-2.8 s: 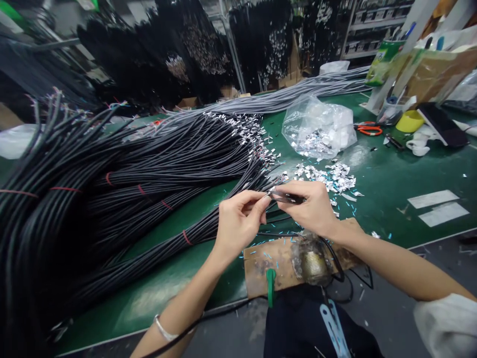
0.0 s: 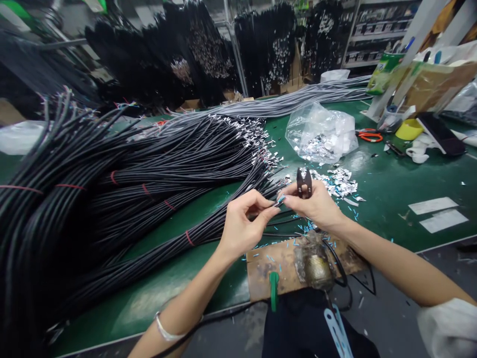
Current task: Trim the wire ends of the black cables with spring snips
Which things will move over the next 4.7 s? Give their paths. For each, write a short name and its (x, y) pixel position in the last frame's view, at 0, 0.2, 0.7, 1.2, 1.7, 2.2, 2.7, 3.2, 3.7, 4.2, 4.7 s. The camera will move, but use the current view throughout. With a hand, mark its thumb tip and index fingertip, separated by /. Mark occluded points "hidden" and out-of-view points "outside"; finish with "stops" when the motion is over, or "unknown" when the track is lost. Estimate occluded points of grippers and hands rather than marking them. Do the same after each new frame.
black spring snips: (304, 184) (299, 183) (295, 200) (296, 201) (298, 200) (299, 202) (298, 187) (322, 164) (302, 199) (304, 200) (298, 199)
black cable: (267, 207) (265, 207) (258, 200) (259, 200) (259, 199) (259, 200) (266, 205) (266, 207) (262, 204) stops
left hand: (278, 207)/(272, 213) (270, 205)/(269, 212) (258, 201)/(259, 204) (259, 202)/(263, 205) (261, 202)/(262, 203) (268, 194)/(265, 212) (274, 204)/(274, 208) (272, 201)/(275, 211) (270, 199)/(272, 206) (273, 201)/(272, 205) (274, 201)/(274, 206)
right hand: (279, 200)/(280, 200) (276, 197)/(283, 205) (277, 197)/(268, 190) (275, 199)/(266, 197) (277, 197)/(267, 196) (278, 196)/(270, 194) (275, 197)/(284, 203) (304, 168)/(304, 177) (285, 199)/(277, 196) (283, 198)/(278, 194) (282, 200)/(278, 203)

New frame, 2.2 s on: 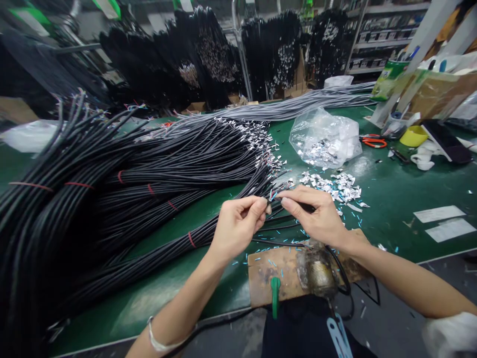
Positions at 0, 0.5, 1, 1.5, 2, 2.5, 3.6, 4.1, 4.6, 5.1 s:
black spring snips: (303, 207) (303, 192) (327, 169) (307, 204) (309, 205) (302, 204) (310, 193) (303, 200) (303, 206) (304, 204)
left hand: (273, 198)/(269, 216) (278, 208)/(278, 212) (276, 205)/(279, 215) (275, 203)/(276, 210) (277, 205)/(275, 209) (278, 205)/(278, 210) (273, 206)/(273, 210) (269, 204)/(267, 209) (269, 206)/(268, 210) (270, 206)/(268, 203)
right hand: (283, 201)/(274, 198) (280, 202)/(288, 208) (308, 173)/(308, 182) (289, 204)/(282, 200) (287, 202)/(283, 199) (286, 204)/(282, 207) (285, 199)/(284, 208) (285, 199)/(275, 186) (282, 204)/(272, 199) (283, 201)/(275, 197)

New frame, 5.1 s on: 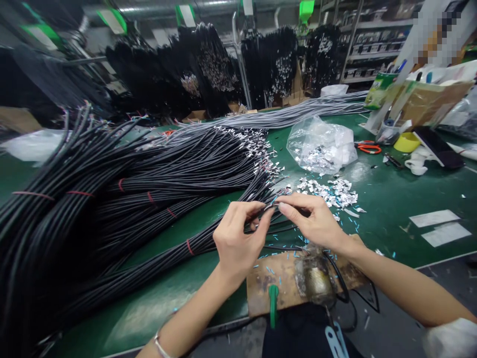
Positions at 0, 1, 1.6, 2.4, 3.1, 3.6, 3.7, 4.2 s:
black spring snips: (300, 210) (301, 209) (297, 207) (307, 202) (300, 209) (303, 202) (318, 184) (312, 189)
black cable: (263, 209) (267, 217) (268, 216) (267, 212) (266, 211) (267, 213) (270, 221) (277, 214)
left hand: (266, 212)/(264, 209) (278, 216)/(273, 227) (278, 210)/(271, 232) (275, 208)/(271, 227) (277, 212)/(274, 214) (275, 208)/(272, 219) (279, 213)/(276, 227) (284, 216)/(286, 214)
right hand: (279, 207)/(272, 203) (278, 213)/(284, 215) (280, 213)/(285, 215) (282, 205)/(279, 206) (280, 211)/(277, 205) (290, 199)/(287, 205) (300, 185)/(298, 190) (297, 184)/(291, 191)

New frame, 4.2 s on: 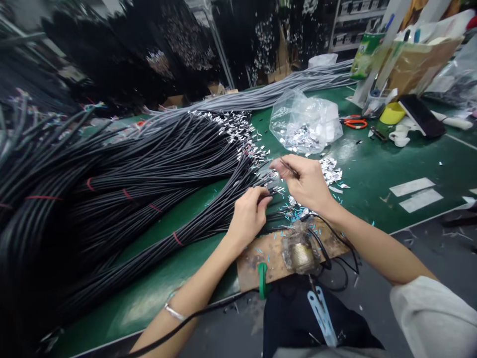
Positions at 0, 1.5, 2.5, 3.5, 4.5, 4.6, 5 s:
black spring snips: (290, 169) (278, 199) (273, 194) (285, 198) (283, 189) stops
left hand: (268, 199)/(271, 197) (251, 190)/(251, 206) (245, 196)/(241, 201) (262, 198)/(257, 216) (252, 196)/(256, 197) (253, 196)/(257, 200) (254, 195)/(257, 205)
right hand: (274, 166)/(270, 174) (264, 194)/(247, 184) (256, 195)/(248, 186) (270, 197)/(252, 190) (265, 190)/(257, 188) stops

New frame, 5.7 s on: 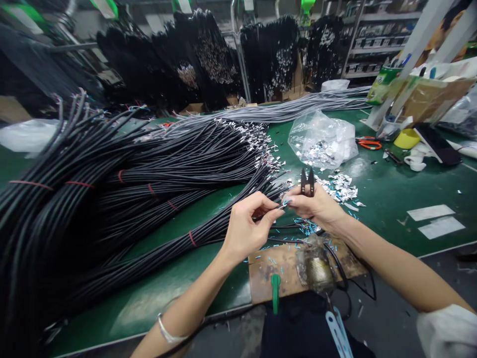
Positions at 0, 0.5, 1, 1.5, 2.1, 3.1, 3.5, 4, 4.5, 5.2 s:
black spring snips: (307, 184) (301, 202) (302, 203) (303, 203) (307, 197) (335, 170) (304, 196) (303, 203) stops
black cable: (271, 209) (267, 203) (266, 202) (266, 202) (271, 208) (272, 208) (266, 201) stops
left hand: (280, 208)/(277, 216) (270, 204)/(270, 209) (267, 203)/(267, 208) (270, 203)/(268, 202) (280, 207)/(278, 216) (282, 202)/(274, 224) (271, 202)/(267, 206) stops
right hand: (283, 200)/(286, 203) (281, 203)/(278, 199) (282, 201)/(272, 197) (283, 200)/(274, 195) (282, 202)/(285, 199) (308, 175)/(308, 183) (288, 195)/(282, 185) (283, 201)/(274, 197) stops

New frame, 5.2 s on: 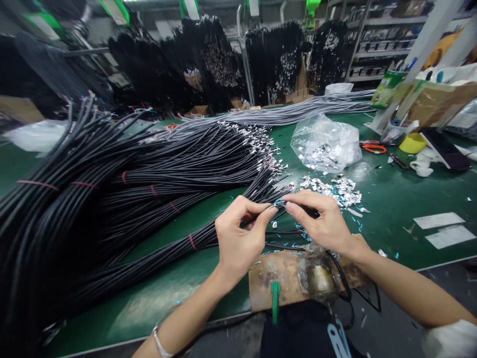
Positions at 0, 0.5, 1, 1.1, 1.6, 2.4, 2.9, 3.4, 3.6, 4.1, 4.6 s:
black spring snips: (306, 210) (308, 204) (310, 194) (305, 195) (306, 195) (304, 203) (340, 180) (310, 205) (308, 209) (302, 233) (308, 225)
black cable: (267, 207) (267, 208) (273, 212) (272, 211) (271, 213) (274, 215) (273, 216) (271, 211) stops
left hand: (272, 208)/(269, 214) (276, 201)/(264, 228) (282, 213)/(280, 217) (281, 212)/(280, 216) (280, 208)/(279, 224) (279, 211)/(280, 227) (278, 212)/(279, 227) (281, 211)/(280, 218) (283, 213)/(281, 219) (279, 207)/(276, 218) (281, 208)/(278, 217)
right hand: (286, 206)/(277, 202) (288, 204)/(281, 201) (285, 211)/(290, 209) (286, 210)/(289, 210) (284, 207)/(291, 207) (299, 194)/(299, 198) (315, 179)/(316, 187) (289, 205)/(288, 209) (290, 207)/(288, 209) (293, 219)/(281, 217) (293, 213)/(288, 203)

